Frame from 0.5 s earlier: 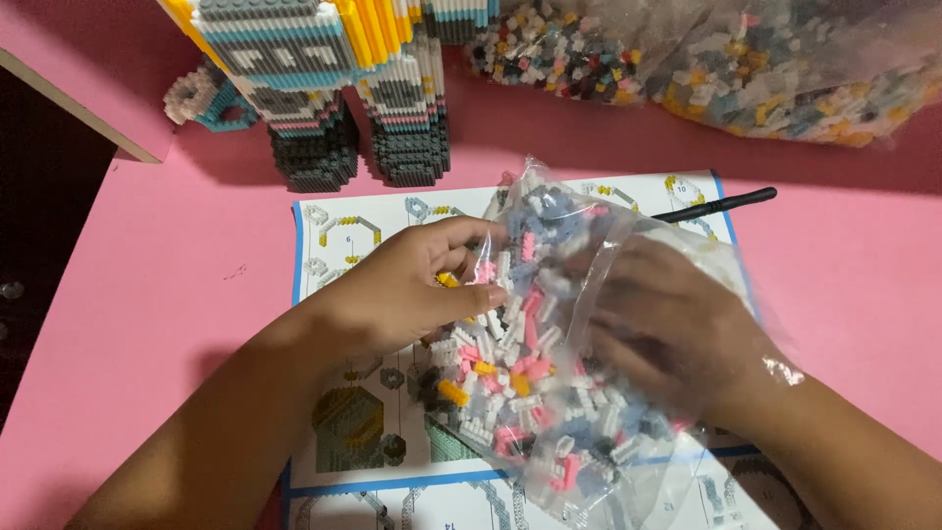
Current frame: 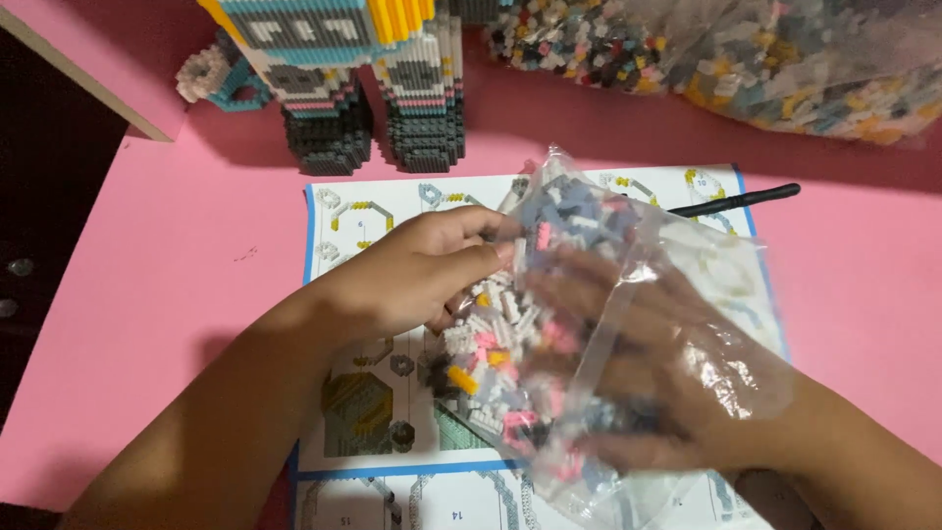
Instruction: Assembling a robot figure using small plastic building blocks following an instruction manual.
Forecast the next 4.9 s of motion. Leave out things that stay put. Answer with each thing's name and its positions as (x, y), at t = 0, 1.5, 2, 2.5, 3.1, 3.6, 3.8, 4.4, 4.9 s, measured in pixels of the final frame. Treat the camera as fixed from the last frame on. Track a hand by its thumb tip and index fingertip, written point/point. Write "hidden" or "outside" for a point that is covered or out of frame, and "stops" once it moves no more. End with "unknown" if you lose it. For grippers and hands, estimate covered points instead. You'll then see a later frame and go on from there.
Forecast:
left hand: (503, 250)/(527, 235) (495, 412)/(525, 225) (477, 416)/(532, 220) (481, 407)/(529, 221) (491, 411)/(523, 223) (496, 416)/(528, 222) (505, 410)/(528, 224) stops
right hand: (572, 450)/(514, 367) (539, 455)/(545, 276) (587, 323)/(591, 276) (627, 282)/(658, 241) (630, 382)/(604, 395) (644, 341)/(591, 334) (675, 300)/(615, 304) (658, 296)/(614, 292) (664, 309)/(609, 269)

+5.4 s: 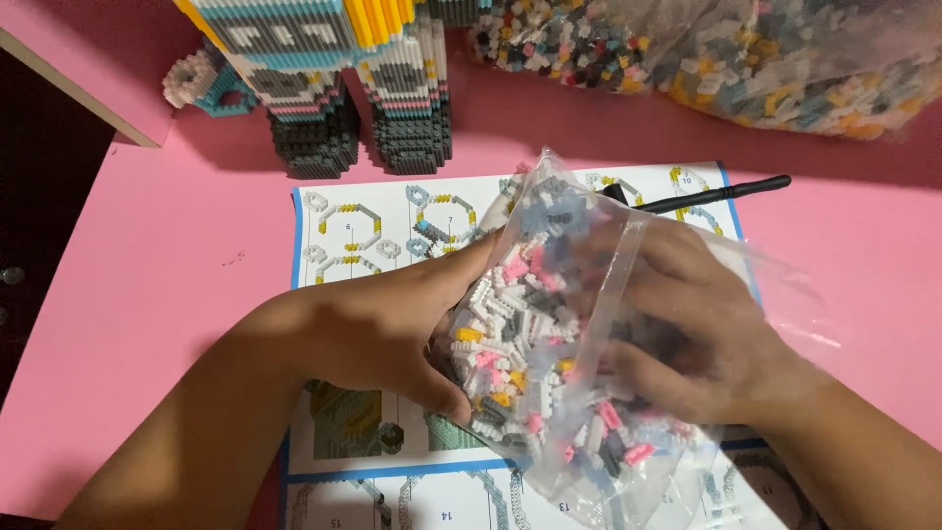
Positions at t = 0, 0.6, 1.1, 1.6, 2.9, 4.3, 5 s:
clear plastic bag of mostly white, pink and gray blocks: (581, 339) (582, 341) (583, 343) (583, 349) (563, 257) (657, 378) (605, 311)
left hand: (467, 409)/(512, 223) (466, 411)/(516, 219) (482, 424)/(515, 218) (475, 419)/(515, 221) (359, 192)/(500, 212) (416, 338)/(424, 345) (487, 262)/(568, 259)
right hand: (593, 351)/(567, 308) (587, 337)/(583, 295) (594, 385)/(549, 339) (657, 328)/(575, 261) outside outside (771, 234)/outside

